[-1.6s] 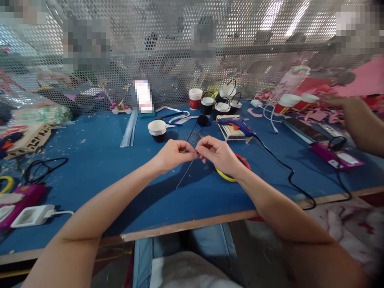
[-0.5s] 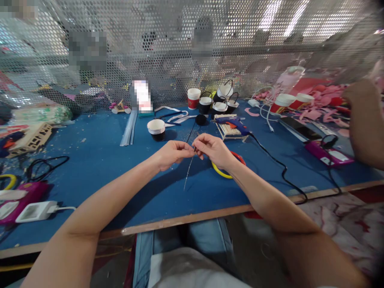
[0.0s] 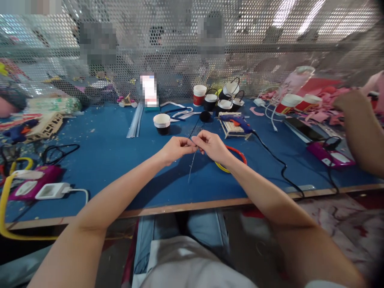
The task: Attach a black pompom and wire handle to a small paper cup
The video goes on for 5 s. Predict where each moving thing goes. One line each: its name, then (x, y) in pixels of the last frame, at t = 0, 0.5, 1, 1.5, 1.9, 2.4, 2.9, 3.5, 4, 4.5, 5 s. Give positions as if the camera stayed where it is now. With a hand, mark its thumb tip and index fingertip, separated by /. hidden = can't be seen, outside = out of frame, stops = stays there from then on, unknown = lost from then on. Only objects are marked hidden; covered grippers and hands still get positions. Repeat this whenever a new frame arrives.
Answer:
right hand: (192, 138)/(197, 144) (188, 142)/(191, 146) (191, 139)/(189, 145) (189, 142)/(194, 147) (190, 142)/(194, 147) (189, 144)/(194, 147) (188, 143)/(195, 148) (188, 144)/(195, 148) (194, 137)/(190, 145) (190, 142)/(195, 148) (191, 140)/(198, 149)

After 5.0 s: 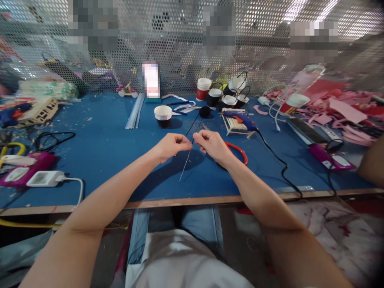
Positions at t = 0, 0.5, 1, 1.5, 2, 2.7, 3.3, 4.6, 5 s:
right hand: (193, 133)/(199, 143) (195, 135)/(194, 136) (195, 135)/(204, 140) (192, 138)/(194, 142) (191, 138)/(195, 143) (191, 139)/(194, 142) (191, 136)/(194, 142) (192, 138)/(197, 144) (188, 141)/(196, 147)

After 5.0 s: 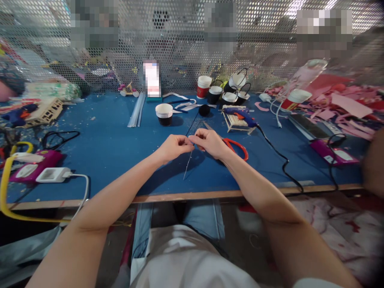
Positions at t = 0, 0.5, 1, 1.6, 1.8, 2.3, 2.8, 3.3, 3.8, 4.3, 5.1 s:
right hand: (189, 137)/(197, 143) (191, 135)/(198, 140) (191, 134)/(199, 141) (193, 134)/(202, 139) (192, 134)/(199, 138) (198, 126)/(199, 138) (191, 137)/(200, 137) (239, 122)/(216, 139) (217, 131)/(213, 136) (212, 130)/(211, 135) (191, 137)/(189, 136)

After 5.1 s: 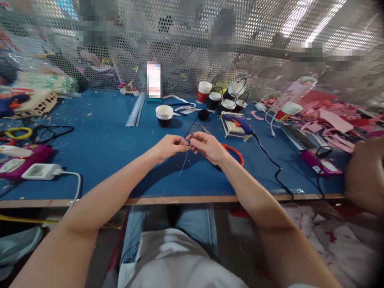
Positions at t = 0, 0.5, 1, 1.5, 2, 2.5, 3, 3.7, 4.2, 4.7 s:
right hand: (190, 140)/(189, 139) (189, 139)/(194, 145) (189, 140)/(191, 143) (188, 139)/(195, 145) stops

